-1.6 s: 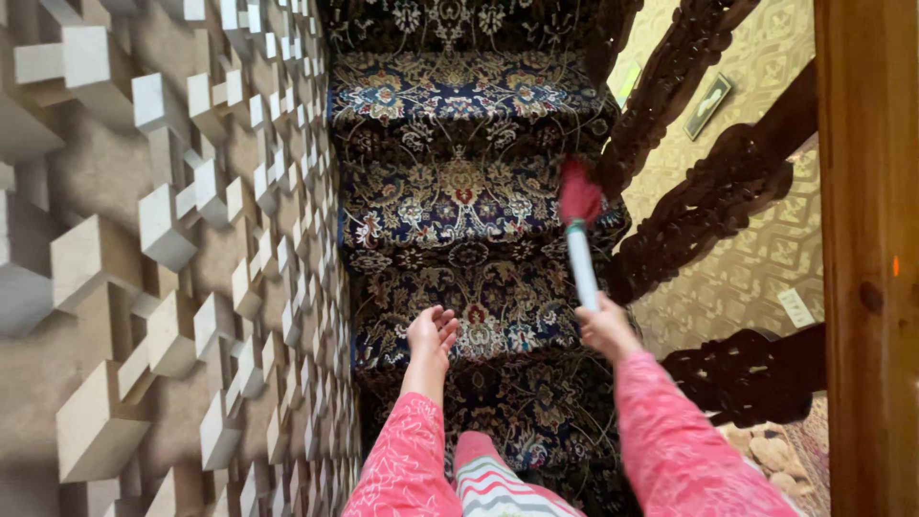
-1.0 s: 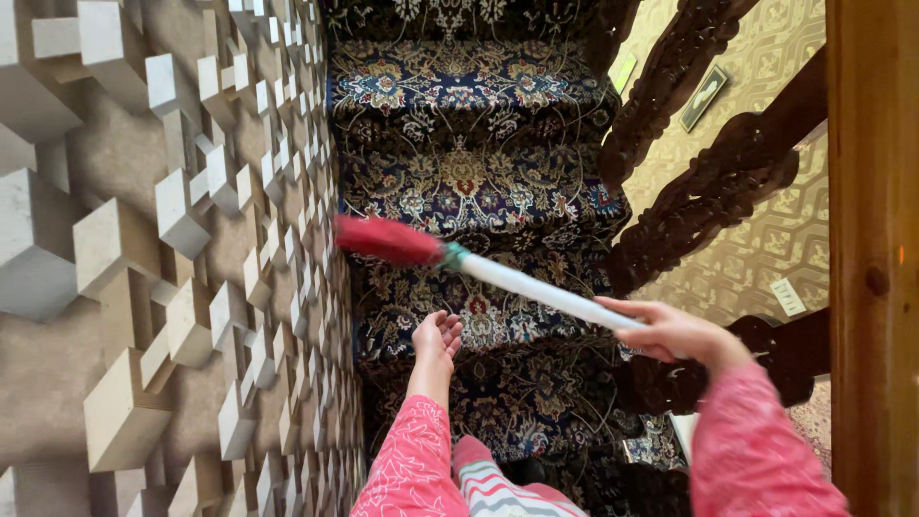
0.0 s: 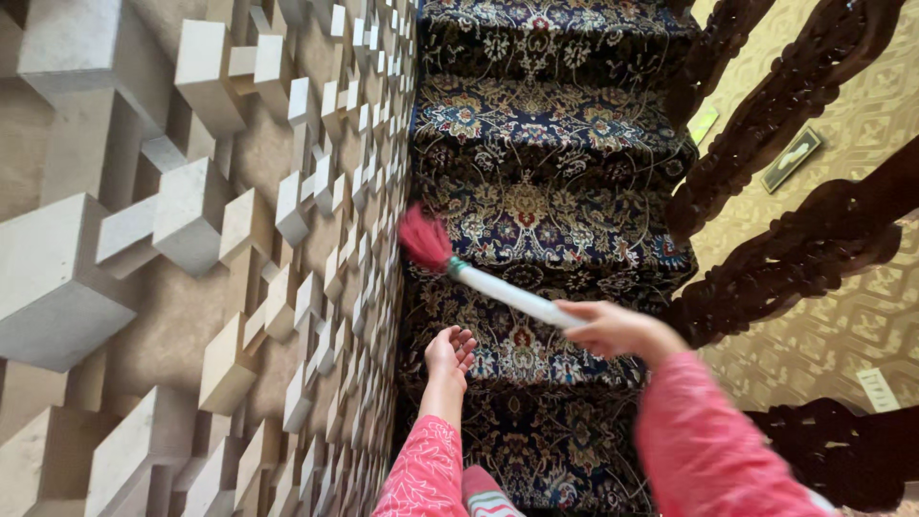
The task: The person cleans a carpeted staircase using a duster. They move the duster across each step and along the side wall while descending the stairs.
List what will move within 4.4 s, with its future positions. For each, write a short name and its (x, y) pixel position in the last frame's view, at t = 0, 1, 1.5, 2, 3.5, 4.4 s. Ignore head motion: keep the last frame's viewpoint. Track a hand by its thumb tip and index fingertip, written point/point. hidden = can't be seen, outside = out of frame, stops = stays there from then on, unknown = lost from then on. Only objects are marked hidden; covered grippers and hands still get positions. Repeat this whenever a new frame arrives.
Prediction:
red duster with white handle: (485, 283) (529, 215) (554, 210) (566, 263) (564, 254) (657, 221)
left hand: (449, 328)/(457, 328) (466, 336)/(474, 335) (465, 335)/(473, 334) (479, 336)/(487, 335) (473, 360)/(478, 359) (449, 376)/(455, 374)
right hand: (568, 340)/(552, 306) (591, 267)/(578, 244) (666, 249)/(644, 225) (718, 293)/(681, 263) (583, 326)/(586, 331) (592, 265)/(599, 275)

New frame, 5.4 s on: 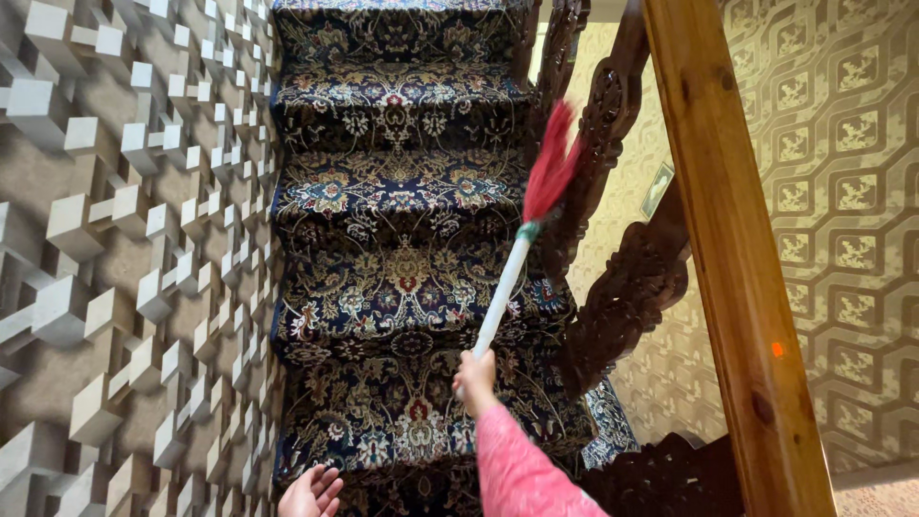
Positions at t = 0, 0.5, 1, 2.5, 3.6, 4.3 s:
red duster with white handle: (518, 253) (359, 333) (506, 299) (469, 337) (906, 326) (642, 173)
left hand: (310, 464)/(322, 463) (332, 456)/(346, 453) (318, 471)/(330, 470) (321, 455)/(332, 451) (640, 340)/(647, 337) (545, 404)/(551, 404)
right hand: (465, 351)/(470, 355) (372, 474)/(371, 461) (480, 345)/(485, 352) (409, 410)/(420, 417) (842, 476)/(872, 453) (706, 254)/(699, 229)

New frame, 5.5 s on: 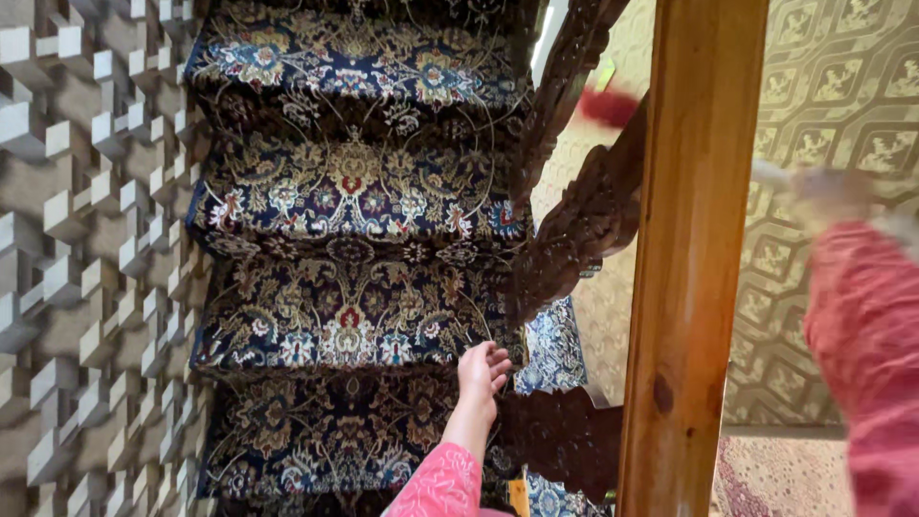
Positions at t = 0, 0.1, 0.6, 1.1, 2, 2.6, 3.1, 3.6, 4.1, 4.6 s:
red duster with white handle: (632, 118) (641, 72) (769, 287) (769, 453) (418, 308) (464, 256) (236, 296) (447, 300) (321, 337) (429, 257)
left hand: (487, 343)/(494, 343) (493, 337)/(499, 339) (508, 331)/(517, 334) (489, 350)/(498, 353) (304, 362)/(317, 360) (276, 353)/(290, 352) (201, 374)/(214, 369) (298, 326)/(311, 326) (266, 340)/(277, 337) (192, 361)/(207, 356)
right hand: (775, 223)/(792, 199) (763, 232)/(780, 210) (846, 385)/(881, 378) outside (425, 369)/(434, 363) (437, 301)/(453, 295) (288, 355)/(286, 310) (464, 396)/(485, 352) (374, 426)/(377, 365) (397, 292)/(417, 280)

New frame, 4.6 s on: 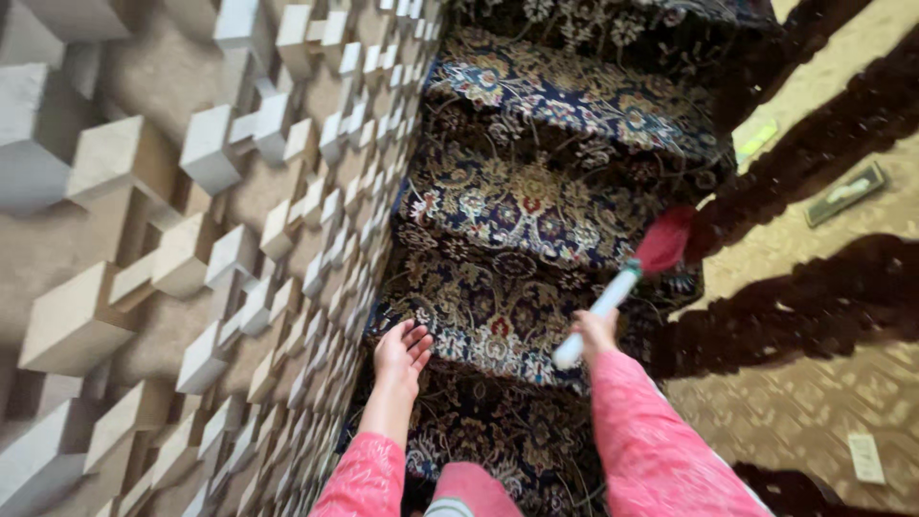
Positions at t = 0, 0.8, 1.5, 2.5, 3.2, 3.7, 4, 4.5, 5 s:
red duster with white handle: (622, 284) (553, 330) (565, 346) (671, 299) (444, 251) (561, 310) (614, 248) (714, 179) (484, 128)
left hand: (402, 324)/(410, 324) (446, 323)/(454, 324) (496, 333)/(504, 334) (463, 325)/(471, 325) (385, 344)/(394, 342) (490, 328)/(496, 330) (520, 337)/(527, 339) (453, 340)/(461, 341) (403, 340)/(412, 340)
right hand: (579, 309)/(601, 302) (648, 430)/(626, 367) (616, 454)/(613, 391) (634, 366)/(664, 338) (476, 315)/(475, 273) (644, 437)/(638, 368) (662, 425)/(668, 410) (677, 213)/(687, 213) (511, 197)/(517, 171)

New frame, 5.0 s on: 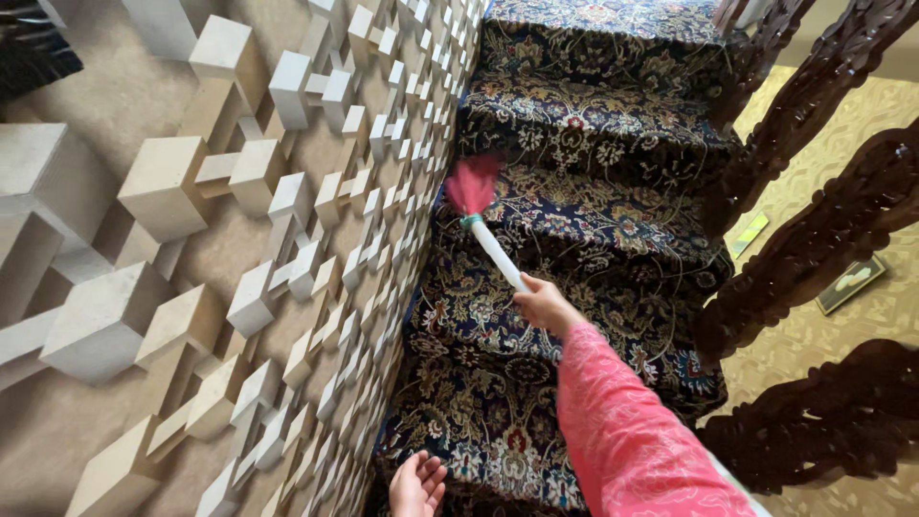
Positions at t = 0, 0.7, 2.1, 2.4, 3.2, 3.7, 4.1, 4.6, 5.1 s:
red duster with white handle: (482, 237) (671, 387) (669, 414) (686, 444) (478, 352) (560, 345) (566, 405) (667, 453) (526, 462)
left hand: (416, 450)/(425, 449) (558, 438)/(568, 441) (530, 434)/(538, 436) (535, 446)/(543, 447) (428, 457)/(436, 457) (468, 446)/(477, 447) (511, 455)/(519, 454) (525, 462)/(535, 464) (507, 462)/(514, 464)
right hand: (513, 297)/(517, 272) outside outside outside (569, 408)/(554, 378) (651, 437)/(642, 409) outside/(688, 476) outside outside

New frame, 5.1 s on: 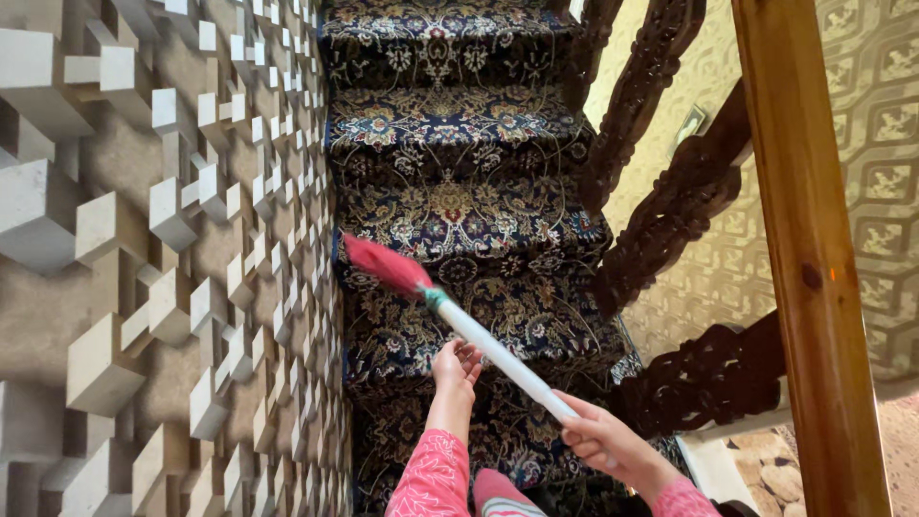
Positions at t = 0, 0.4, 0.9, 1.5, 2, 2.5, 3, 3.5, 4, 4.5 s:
red duster with white handle: (462, 323) (572, 277) (462, 314) (546, 326) (604, 284) (502, 279) (574, 248) (482, 233) (542, 136) (493, 140)
left hand: (454, 341)/(461, 341) (431, 349)/(438, 349) (449, 343)/(457, 342) (462, 347)/(471, 347) (498, 344)/(507, 346) (446, 333)/(454, 333) (444, 341)/(452, 341) (438, 324)/(445, 324) (391, 247)/(399, 246) (396, 247)/(404, 246)
right hand: (567, 424)/(548, 392) (577, 348)/(583, 329) (548, 410)/(541, 371) (600, 420)/(596, 388) (670, 425)/(670, 385) (575, 355)/(566, 328) (578, 316)/(582, 300) (566, 322)/(559, 293) (534, 182)/(539, 175) (523, 213)/(530, 195)

